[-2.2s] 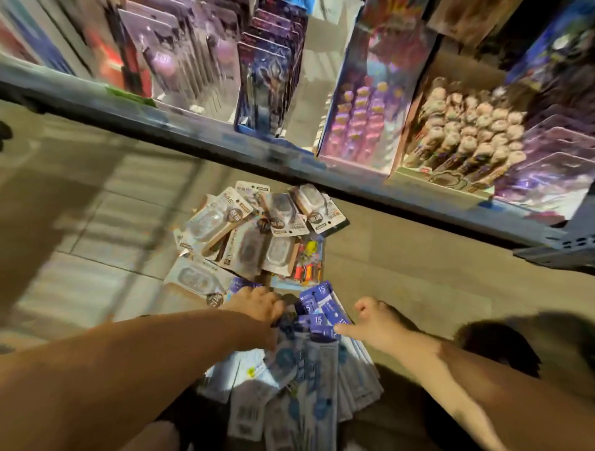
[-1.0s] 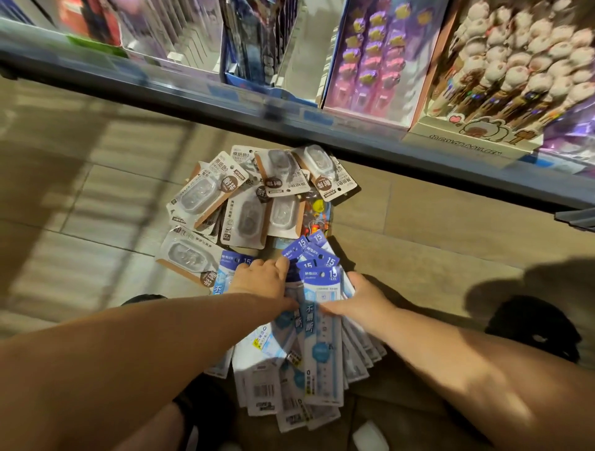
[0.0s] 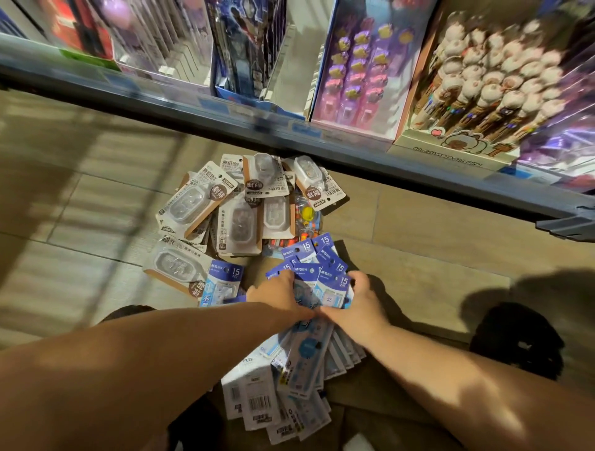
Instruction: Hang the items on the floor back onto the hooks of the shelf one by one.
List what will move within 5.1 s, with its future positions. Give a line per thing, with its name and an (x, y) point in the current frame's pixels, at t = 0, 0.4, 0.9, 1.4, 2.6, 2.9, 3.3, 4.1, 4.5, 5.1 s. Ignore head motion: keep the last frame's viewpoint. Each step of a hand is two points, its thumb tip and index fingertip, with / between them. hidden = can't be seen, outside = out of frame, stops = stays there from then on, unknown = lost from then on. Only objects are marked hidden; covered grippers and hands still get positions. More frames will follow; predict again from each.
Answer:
bunch of blue ruler packs: (321, 316) (326, 318) (331, 314) (341, 308) (361, 253) (366, 250) (379, 251) (367, 187) (359, 26) hidden
left hand: (318, 307)/(296, 280) (320, 310)/(297, 283) (330, 305)/(310, 291) (337, 293)/(318, 286) (330, 294)/(321, 268) (306, 277)/(308, 273) (326, 225)/(326, 224) (342, 142)/(343, 132) outside unknown
right hand: (318, 307)/(343, 275) (320, 310)/(330, 293) (324, 310)/(325, 288) (334, 299)/(338, 283) (348, 236)/(347, 229) (356, 236)/(352, 230) (365, 237)/(358, 234) (383, 147)/(363, 145) outside unknown

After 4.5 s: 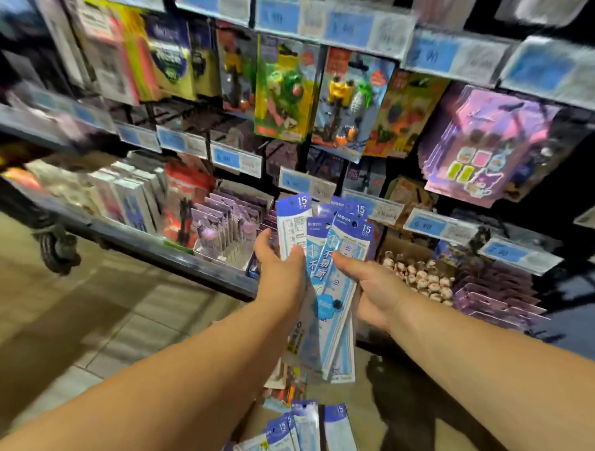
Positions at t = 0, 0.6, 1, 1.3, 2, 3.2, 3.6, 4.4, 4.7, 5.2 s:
bunch of blue ruler packs: (321, 290) (411, 268) (486, 270) (533, 262) (513, 252) outside outside outside outside outside
blue ruler pack: hidden hidden hidden hidden (590, 273) outside outside outside outside hidden
left hand: (299, 245)/(277, 227) (418, 199)/(429, 208) (482, 213)/(506, 235) (537, 246)/(576, 278) (548, 275)/(544, 293) outside outside outside outside outside
right hand: (332, 259)/(315, 255) (426, 210)/(412, 192) (484, 215)/(499, 197) (542, 204)/(552, 189) (530, 251)/(542, 217) outside outside outside outside outside

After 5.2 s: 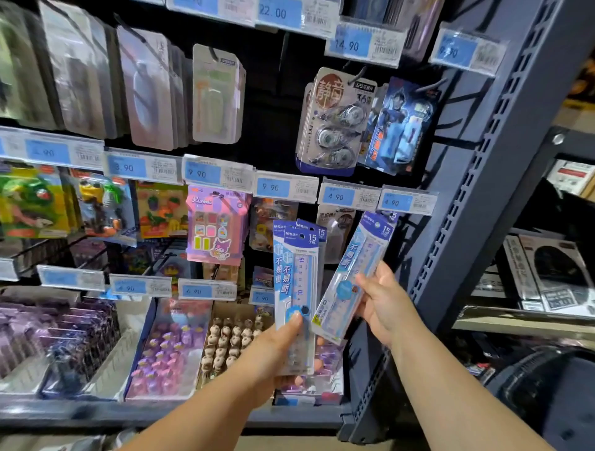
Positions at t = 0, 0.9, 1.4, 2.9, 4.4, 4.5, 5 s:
bunch of blue ruler packs: (296, 298) (313, 298) (309, 296) (316, 301) (326, 294) (326, 293) (321, 288)
blue ruler pack: (351, 277) (380, 266) (379, 240) stops
left hand: (304, 315)/(316, 334) (309, 311)/(323, 330) (299, 302)/(325, 325) (321, 294)/(347, 309) (311, 302)/(334, 317) (311, 304)/(335, 317) (312, 304)/(331, 312)
right hand: (353, 275)/(351, 256) (389, 258)/(389, 249) (319, 271)/(325, 276) (321, 275)/(313, 280) (338, 252)/(342, 262) (335, 255)/(342, 257) (322, 270)/(336, 265)

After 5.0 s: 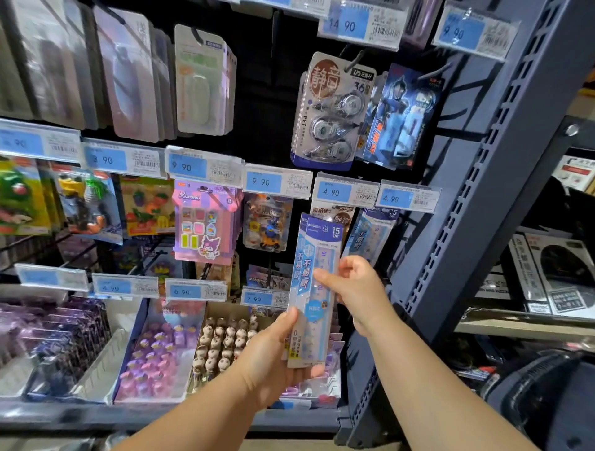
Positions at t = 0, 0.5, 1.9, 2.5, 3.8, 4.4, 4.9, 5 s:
bunch of blue ruler packs: (311, 290) (314, 290) (367, 281) (372, 268) hidden hidden hidden hidden
blue ruler pack: (314, 290) (371, 273) hidden hidden hidden hidden hidden hidden
left hand: (300, 307)/(322, 315) (314, 318)/(323, 323) (345, 314)/(351, 319) (358, 307)/(362, 309) outside outside outside outside
right hand: (312, 271)/(327, 266) (377, 262)/(375, 249) (371, 268)/(370, 257) (378, 257)/(377, 252) outside outside outside outside

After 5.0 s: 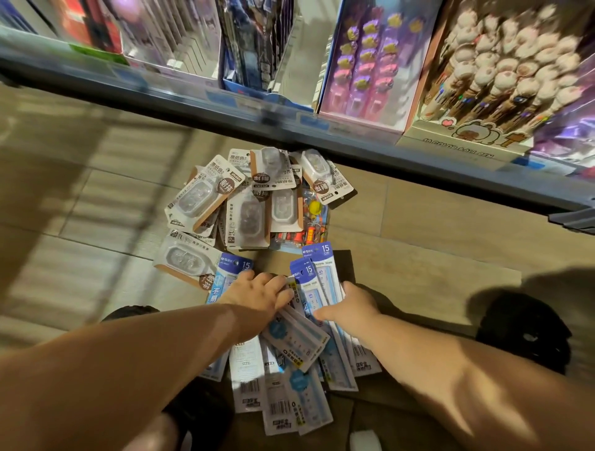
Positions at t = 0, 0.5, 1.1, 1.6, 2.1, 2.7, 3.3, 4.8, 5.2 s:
bunch of blue ruler packs: (330, 314) (377, 254) (447, 81) outside hidden hidden hidden hidden outside
left hand: (266, 309)/(296, 281) (358, 256)/(335, 239) (381, 18)/(463, 30) unknown
right hand: (315, 316)/(329, 293) (360, 247)/(366, 222) (434, 5)/outside unknown

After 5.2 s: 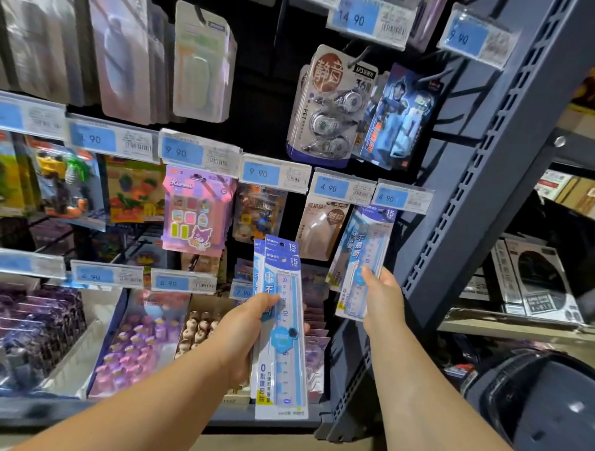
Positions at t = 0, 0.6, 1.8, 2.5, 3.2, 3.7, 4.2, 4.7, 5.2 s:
bunch of blue ruler packs: (279, 330) (264, 318) (240, 314) (272, 309) (276, 311) (274, 307) (255, 306) (266, 308) (283, 313)
blue ruler pack: (364, 264) (355, 246) (355, 246) hidden hidden hidden hidden hidden hidden
blue ruler pack: hidden (271, 325) (260, 315) (364, 270) (372, 269) (358, 247) (353, 241) (353, 241) hidden
blue ruler pack: hidden hidden hidden hidden hidden hidden (279, 298) (305, 296) (371, 275)
left hand: (278, 297)/(289, 301) (270, 293)/(275, 287) (247, 292)/(257, 281) (283, 293)/(291, 302) (285, 297)/(296, 302) (283, 288)/(288, 293) (264, 283)/(279, 282) (271, 282)/(285, 285) (284, 290)/(303, 300)
right hand: (364, 266)/(362, 258) (281, 265)/(288, 274) (257, 290)/(254, 277) (367, 263)/(362, 259) (378, 257)/(375, 250) (354, 248)/(377, 245) (282, 270)/(283, 270) (308, 269)/(301, 269) (385, 257)/(376, 253)

